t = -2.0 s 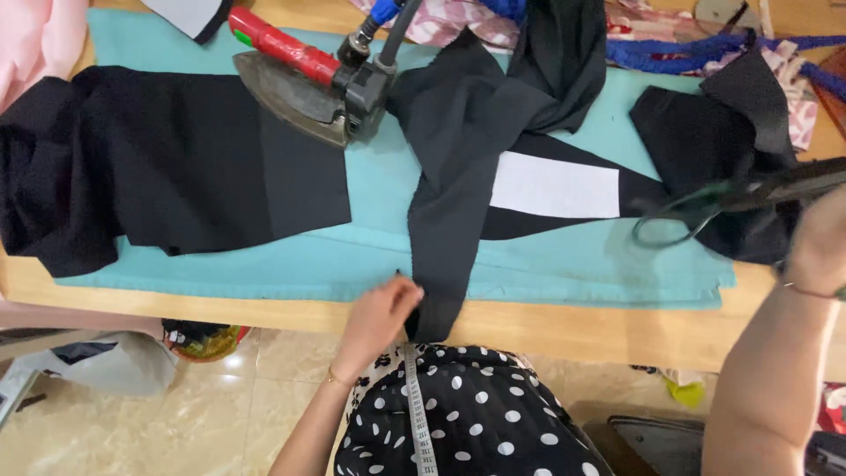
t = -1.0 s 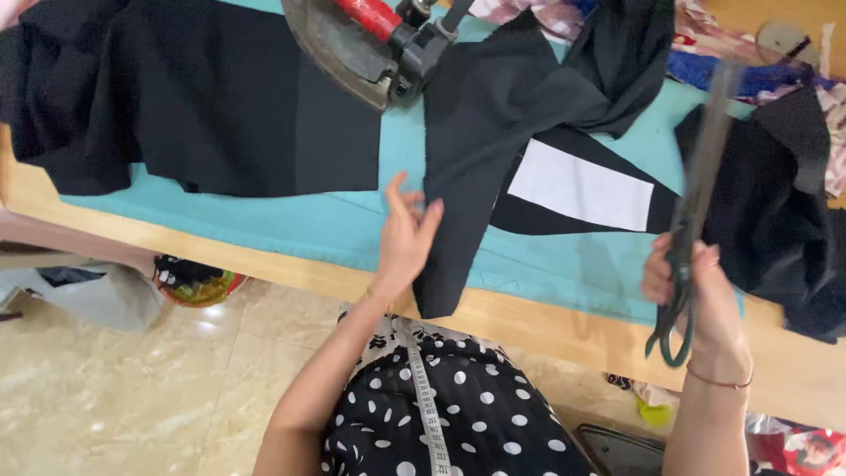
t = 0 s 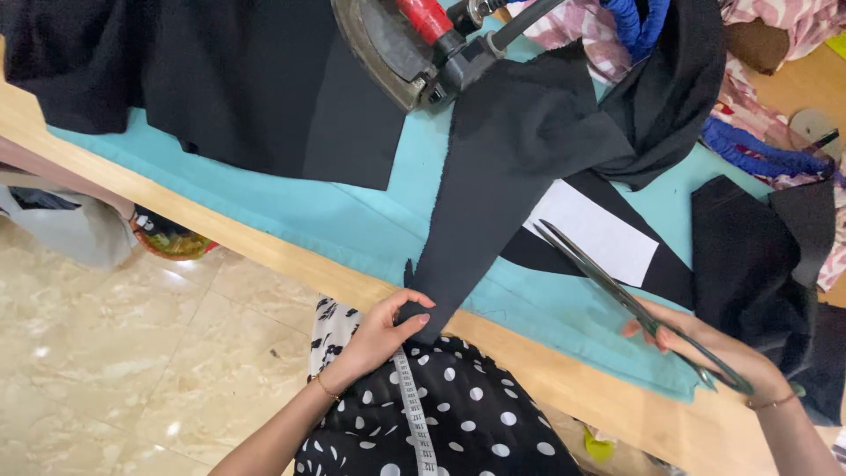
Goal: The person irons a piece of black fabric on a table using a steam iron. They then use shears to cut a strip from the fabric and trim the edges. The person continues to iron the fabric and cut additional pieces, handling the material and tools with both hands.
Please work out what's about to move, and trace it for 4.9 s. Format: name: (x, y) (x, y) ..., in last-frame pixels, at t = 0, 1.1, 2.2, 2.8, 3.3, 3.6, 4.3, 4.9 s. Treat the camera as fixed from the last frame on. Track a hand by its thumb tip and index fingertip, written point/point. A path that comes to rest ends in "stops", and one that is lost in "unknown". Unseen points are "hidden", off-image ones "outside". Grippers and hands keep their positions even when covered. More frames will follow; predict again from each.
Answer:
large shears with green handles: (637, 311) (558, 223) hidden (513, 270) (550, 256) (552, 280) (564, 363) (546, 304)
large black fabric remnant: (555, 132) (552, 119) (594, 124) stops
tapered black fabric piece: hidden hidden (394, 334) (442, 317) (448, 244) (434, 247) (404, 196) (412, 199)
left hand: (426, 320)/(430, 309) (430, 319)/(433, 310) (402, 351)/(422, 324) (398, 290)/(391, 273) (407, 168)/(399, 160) (434, 222)/(430, 199) (445, 262)/(446, 253) (457, 263)/(463, 253)
right hand: (652, 330)/(624, 300) (561, 243)/(541, 211) unknown

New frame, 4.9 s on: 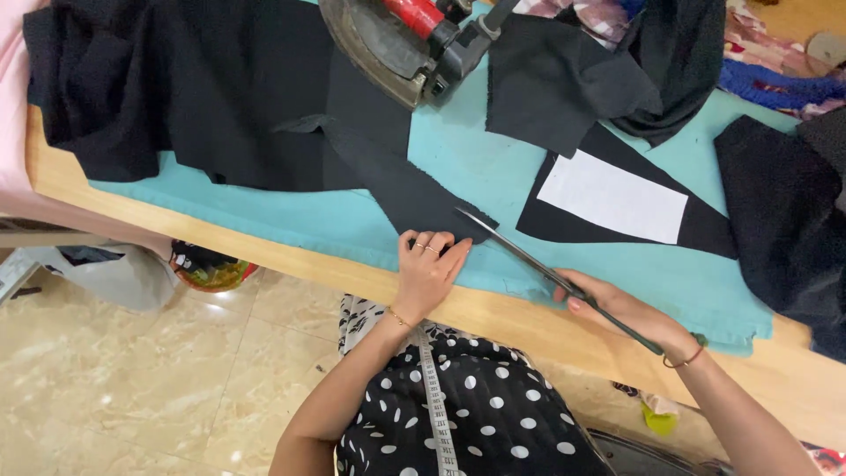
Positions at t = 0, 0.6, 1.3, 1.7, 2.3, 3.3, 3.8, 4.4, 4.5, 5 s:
large shears with green handles: (558, 280) (551, 272) (548, 269) (549, 267) (528, 252) (521, 251) (522, 256) (525, 257) (526, 256) (508, 256)
tapered black fabric piece: (410, 196) (408, 194) (426, 207) (429, 210) (440, 220) (450, 235) (454, 238) (460, 238) (471, 256) (459, 253)
left hand: (464, 252)/(468, 241) (463, 249)/(466, 240) (494, 268)/(499, 260) (495, 268)/(500, 261) (505, 281)/(512, 271) (528, 299)/(530, 293) (529, 299)/(527, 295) (510, 288)/(500, 274) (457, 242)/(432, 229) (417, 198)/(417, 207)
right hand: (565, 303)/(547, 283) (550, 294)/(540, 266) (552, 296)/(540, 265) (552, 290)/(540, 262) (534, 276)/(521, 245) (524, 277)/(512, 244) (522, 287)/(515, 249) (531, 281)/(511, 250) (532, 279)/(513, 251) (512, 282)/(492, 250)

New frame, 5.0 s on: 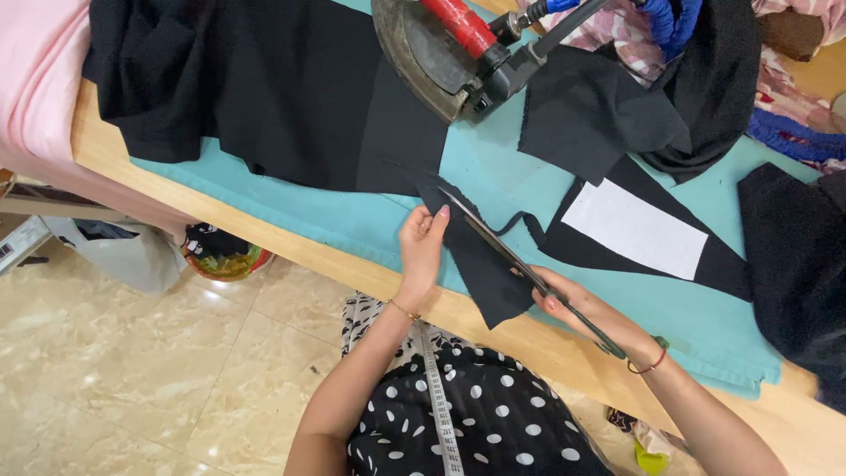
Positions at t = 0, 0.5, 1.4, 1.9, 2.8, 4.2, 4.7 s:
large shears with green handles: (531, 275) (525, 276) (597, 295) (610, 364) (608, 361) (556, 308) (544, 293)
tapered black fabric piece: (481, 267) (480, 267) (475, 233) (472, 223) stops
left hand: (445, 209)/(443, 218) (445, 210)/(442, 220) (452, 195)/(425, 155) (476, 285)/(482, 270) (496, 271)/(497, 266) (501, 274)/(501, 271) (500, 275)/(503, 270)
right hand: (535, 302)/(515, 267) (526, 302)/(513, 274) (597, 322)/(591, 295) (621, 385)/(600, 356) (617, 383)/(591, 348) (553, 328)/(547, 295) (544, 310)/(532, 284)

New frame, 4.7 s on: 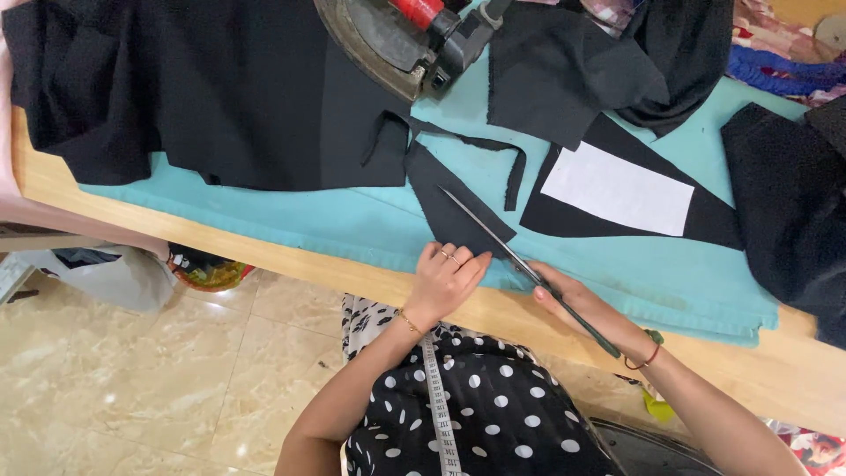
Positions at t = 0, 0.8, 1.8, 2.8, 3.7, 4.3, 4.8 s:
large shears with green handles: (531, 274) (525, 270) (533, 269) (560, 346) (540, 335) (526, 327) (524, 320)
tapered black fabric piece: (449, 206) (450, 210) (455, 223) (449, 224) (454, 232) stops
left hand: (484, 261)/(486, 256) (484, 266)/(487, 259) (464, 271)/(443, 255) (435, 282)/(430, 261) (455, 288)/(467, 277) stops
right hand: (532, 291)/(519, 266) (523, 288)/(520, 260) (541, 287)/(523, 262) (573, 371)/(549, 355) (546, 363)/(534, 322) (525, 351)/(516, 314) (521, 338)/(513, 304)

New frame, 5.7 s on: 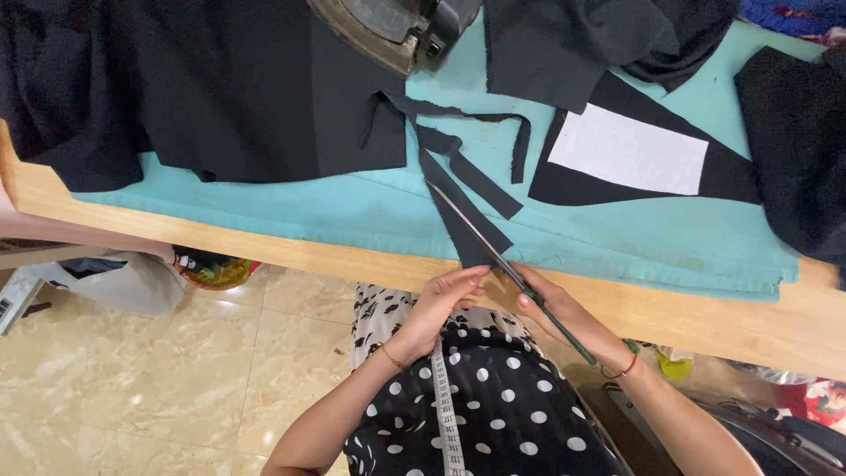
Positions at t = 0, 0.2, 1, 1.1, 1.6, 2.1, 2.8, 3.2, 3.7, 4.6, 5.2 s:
large shears with green handles: (516, 278) (511, 274) (552, 267) (554, 234) (511, 193) (538, 239) (443, 301) (385, 312) (385, 303) (469, 311) (628, 255)
tapered black fabric piece: (465, 238) (463, 237) (371, 218) (332, 178) (332, 178) (332, 178) (332, 178) (332, 178) (332, 178) (332, 178) (386, 172)
thin ragged black fabric strip: (473, 116) (473, 116) (473, 116) (473, 116) (473, 116) (473, 116) (473, 116) (473, 116) (473, 116) (359, 152) (404, 170)
short black fabric strip: (484, 186) (484, 186) (484, 186) (484, 186) (468, 196) (455, 216) (464, 213) (472, 218) (479, 220) (467, 222) (467, 222)
short black fabric strip: (478, 218) (478, 218) (478, 218) (478, 218) (451, 219) (451, 216) (459, 211) (468, 217) (475, 220) (447, 241) (447, 241)
left hand: (473, 280)/(486, 271) (473, 279)/(488, 271) (348, 230)/(336, 230) (357, 212)/(346, 205) (392, 161)/(409, 143) (389, 167)/(403, 157) (386, 177)/(397, 169) (389, 186)/(397, 181) (396, 197)/(409, 195) (308, 187)/(310, 174) (362, 209)/(376, 175)
right hand: (517, 297)/(510, 264) (512, 295)/(506, 262) (539, 293)/(551, 284) (534, 260)/(550, 248) (503, 228)/(518, 211) (518, 266)/(528, 253) (430, 329)/(426, 320) (379, 340)/(384, 317) (381, 326)/(384, 298) (462, 339)/(459, 309) (603, 268)/(623, 259)

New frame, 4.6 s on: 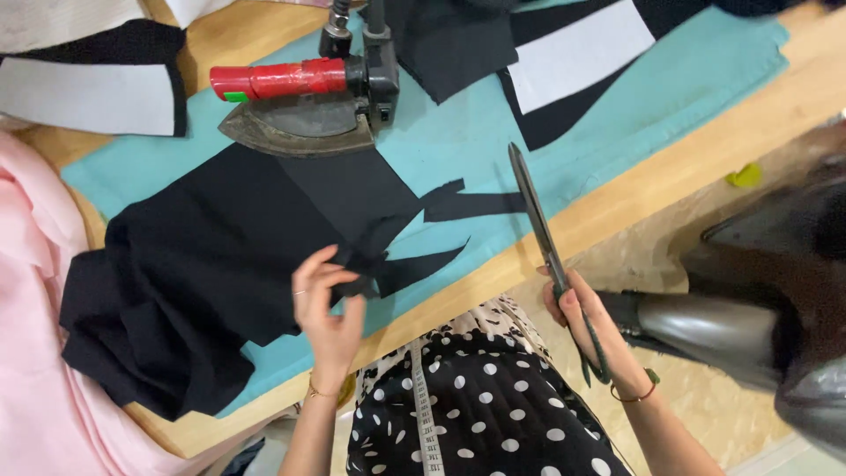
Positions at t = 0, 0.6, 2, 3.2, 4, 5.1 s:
large shears with green handles: (555, 268) (625, 120) (566, 152) stops
tapered black fabric piece: (410, 270) (432, 230) outside hidden hidden hidden
thin ragged black fabric strip: (390, 231) (424, 213) outside hidden hidden hidden
short black fabric strip: (478, 204) (478, 204) (439, 248) (312, 264) (324, 282) hidden
black garment with hem band: (218, 264) (218, 264) (218, 264) (218, 264) (240, 310) (265, 300)
left hand: (357, 285)/(351, 275) (403, 265)/(393, 233) (279, 451)/(279, 452) (303, 264)/(300, 250) (206, 293)/(204, 274) (258, 287)/(251, 278)
right hand: (565, 292)/(538, 272) (612, 145)/(619, 125) (441, 268)/(423, 243) (332, 276)/(316, 248) (297, 360)/(266, 314) (306, 275)/(308, 258)

